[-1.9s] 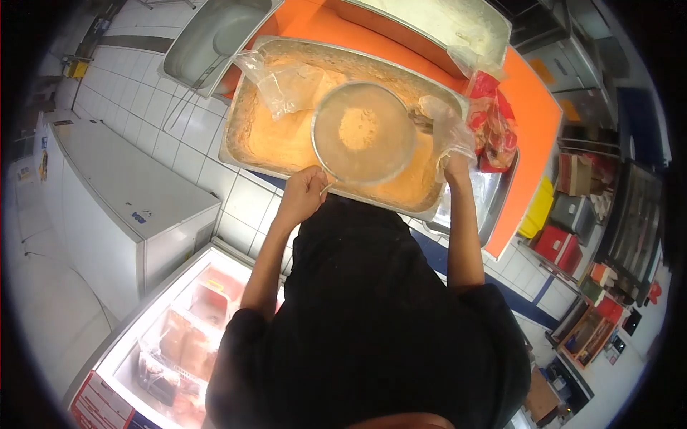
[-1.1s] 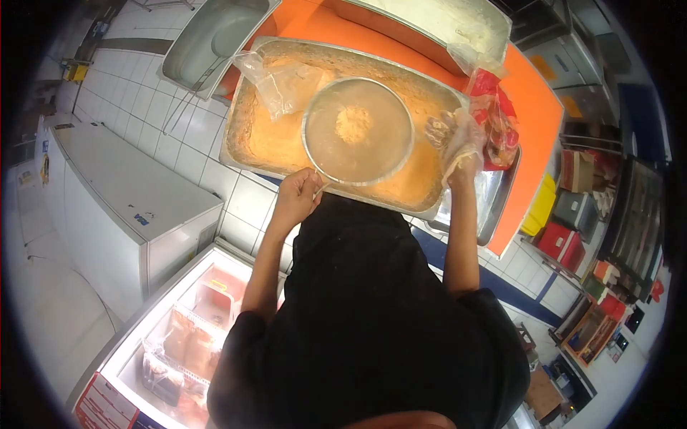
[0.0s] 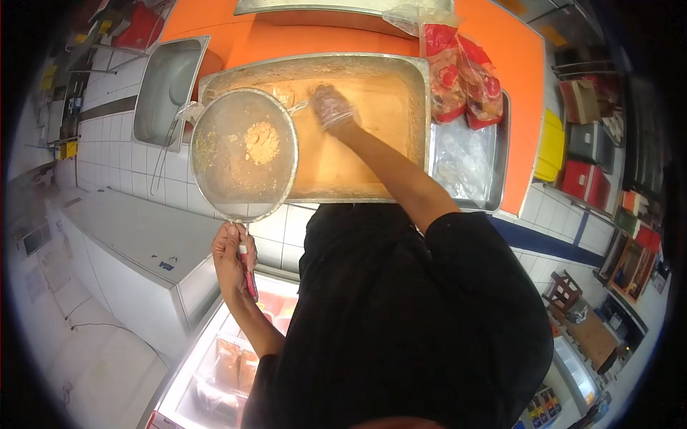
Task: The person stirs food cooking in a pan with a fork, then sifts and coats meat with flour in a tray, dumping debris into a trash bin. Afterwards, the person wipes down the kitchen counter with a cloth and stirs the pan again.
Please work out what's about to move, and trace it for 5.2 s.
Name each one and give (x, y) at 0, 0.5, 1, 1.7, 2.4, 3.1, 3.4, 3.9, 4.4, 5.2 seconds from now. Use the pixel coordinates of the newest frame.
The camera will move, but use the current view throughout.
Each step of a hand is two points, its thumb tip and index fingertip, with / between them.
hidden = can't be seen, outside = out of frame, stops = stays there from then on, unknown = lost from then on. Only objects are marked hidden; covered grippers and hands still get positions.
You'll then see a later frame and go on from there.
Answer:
round mesh sieve with red handle: (245, 156) (306, 147) (306, 137) (293, 144) (301, 138) (330, 108) (333, 97) (327, 103) (514, 174) (586, 239)
left hand: (231, 224)/(242, 235) (279, 203)/(287, 215) (299, 194)/(308, 205) (276, 200)/(285, 208) (291, 196)/(289, 198) (335, 178)/(322, 170) (337, 166)/(325, 160) (327, 170)/(318, 163) (482, 243)/(480, 245) (566, 199)/(568, 195)
right hand: (318, 104)/(317, 92) (352, 107)/(349, 106) (402, 108)/(390, 102) (374, 147)/(379, 136) (354, 184)/(363, 183) (350, 193)/(349, 181) (347, 209)/(351, 190) (385, 223)/(378, 208) (484, 283)/(476, 270) (569, 265)/(563, 266)

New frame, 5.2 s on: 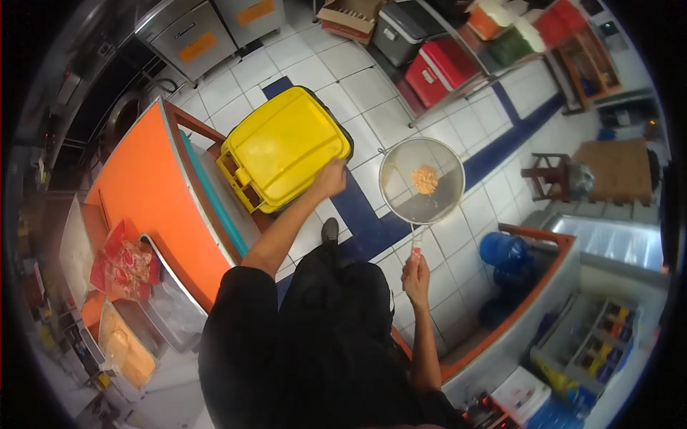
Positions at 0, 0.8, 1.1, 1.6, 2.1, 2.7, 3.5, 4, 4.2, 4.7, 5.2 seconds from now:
round mesh sieve with red handle: (422, 181) (305, 124) (296, 134) (393, 106) (278, 359) (203, 347) (195, 325) (195, 325) hidden hidden hidden
clear plastic flour bag: (116, 350) (116, 350) (116, 350) (116, 350) (116, 350) (116, 350) (116, 350) (116, 350) (112, 349) (110, 365) (120, 355)
yellow trash bin lid: (284, 147) (252, 142) (254, 142) (281, 153) stops
left hand: (342, 172)/(344, 162) (272, 132)/(267, 124) (271, 133)/(265, 125) (353, 181)/(345, 174) (353, 348)/(356, 344) (317, 354)/(320, 352) (258, 396)/(258, 394) (184, 410)/(179, 409) (175, 409)/(170, 406) (124, 388)/(112, 386) (120, 374)/(121, 370)
right hand: (416, 254)/(408, 265) (356, 154)/(353, 143) (347, 161)/(340, 147) (427, 167)/(419, 169) (331, 355)/(342, 355) (238, 348)/(246, 349) (217, 335)/(217, 329) (157, 414)/(157, 408) (115, 368)/(110, 362) (99, 380)/(104, 378) (97, 364)/(102, 363)

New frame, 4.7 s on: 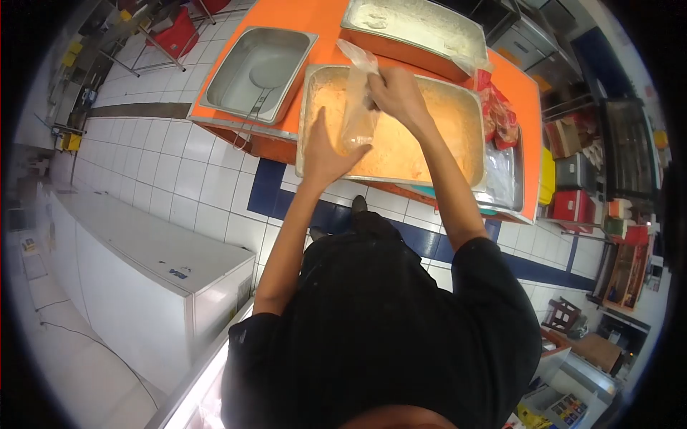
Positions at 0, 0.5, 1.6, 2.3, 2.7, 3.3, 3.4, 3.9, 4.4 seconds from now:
clear plastic flour bag: (360, 99) (382, 115) (384, 95) (407, 92) (408, 90) (426, 106) (426, 109) (435, 107) (431, 125)
left hand: (360, 144)/(327, 110) (364, 126)/(358, 124) (355, 75)/(360, 96) (400, 60)/(375, 74) (406, 82)/(385, 74) (390, 87)/(386, 81) (386, 91)/(382, 85) (398, 80)/(401, 73) (376, 98)/(377, 95)
right hand: (372, 76)/(375, 91) (427, 79)/(414, 89) (430, 79)/(429, 88) (446, 87)/(450, 88) (442, 81)/(444, 79) (467, 102)/(462, 102) (467, 107)/(462, 107) (465, 124)/(469, 114) (464, 141)/(469, 132)

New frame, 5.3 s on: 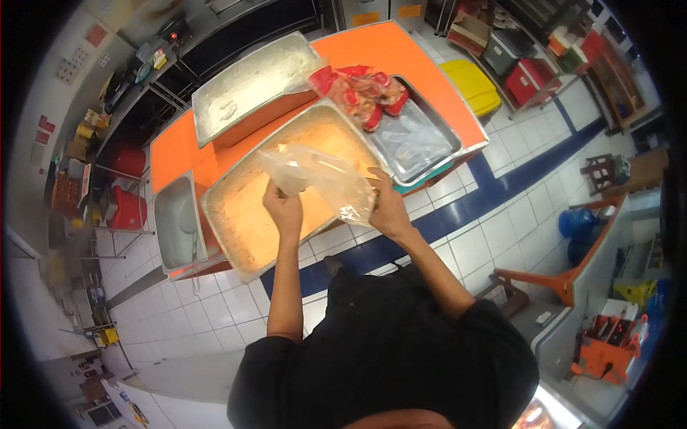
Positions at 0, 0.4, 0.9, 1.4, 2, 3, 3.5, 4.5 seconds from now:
clear plastic flour bag: (320, 180) (535, 150) (568, 131) (540, 90) hidden hidden hidden hidden
yellow trash bin lid: (470, 88) (470, 88) (470, 88) (470, 88) (475, 60) outside hidden hidden
left hand: (296, 179)/(298, 172) (523, 138)/(521, 126) (513, 84)/(512, 77) (491, 84)/(490, 82) (500, 64)/(496, 64) outside (315, 10)/(314, 14) (226, 79)/(226, 79)
right hand: (363, 206)/(370, 174) (525, 182)/(527, 171) (567, 147)/(566, 147) (551, 101)/(548, 102) (489, 58)/(486, 62) outside/(377, 4) outside (226, 31)/(226, 34)

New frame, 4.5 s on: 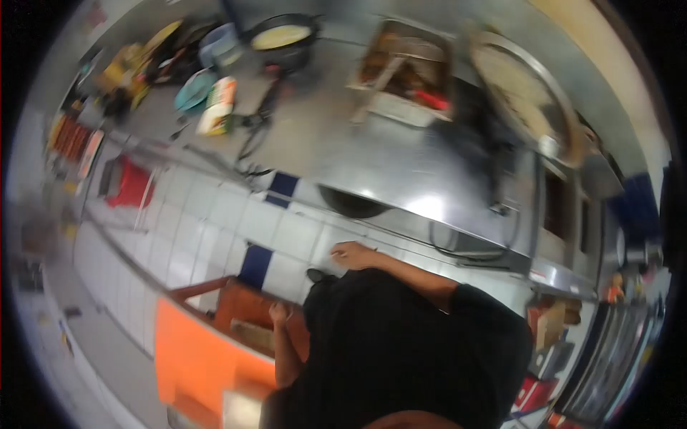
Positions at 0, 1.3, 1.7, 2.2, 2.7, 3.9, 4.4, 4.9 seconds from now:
metal fork: hidden (177, 89) (188, 94) (248, 26) (274, 28) (235, 35) (189, 98) (192, 98)
left hand: (284, 301)/(284, 302) (169, 115)/(165, 113) (178, 103)/(178, 107) (232, 27)/(232, 27) (260, 22)/(260, 25) (213, 41)/(216, 45) (174, 104)/(177, 108) (144, 112)/(147, 103)
right hand: (332, 258)/(330, 254) (216, 124)/(219, 123) (215, 115)/(220, 114) (230, 132)/(234, 132) (248, 138)/(251, 139) (247, 141)/(251, 139) (205, 132)/(209, 131) (169, 118)/(170, 120)

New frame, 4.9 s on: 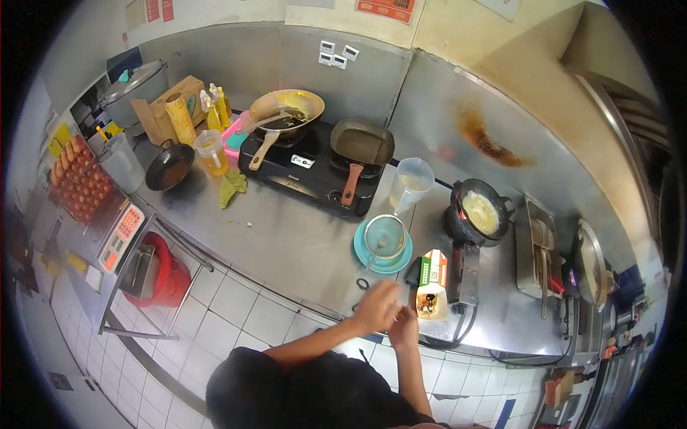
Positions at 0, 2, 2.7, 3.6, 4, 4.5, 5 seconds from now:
green cloth: (232, 187) (233, 181) (287, 234) (269, 216) (306, 305) (285, 299) (297, 308)
left hand: (399, 305)/(399, 289) (231, 201)/(226, 182) (277, 255)/(286, 238) (266, 239)/(269, 224) (280, 310)/(292, 302) (274, 307)/(275, 295) (276, 294)/(290, 286)
right hand: (406, 306)/(393, 302) (340, 404)/(347, 399) (327, 413)/(327, 413) (335, 402)/(336, 402) (322, 356)/(323, 353) (278, 308)/(274, 300) (289, 304)/(284, 296)

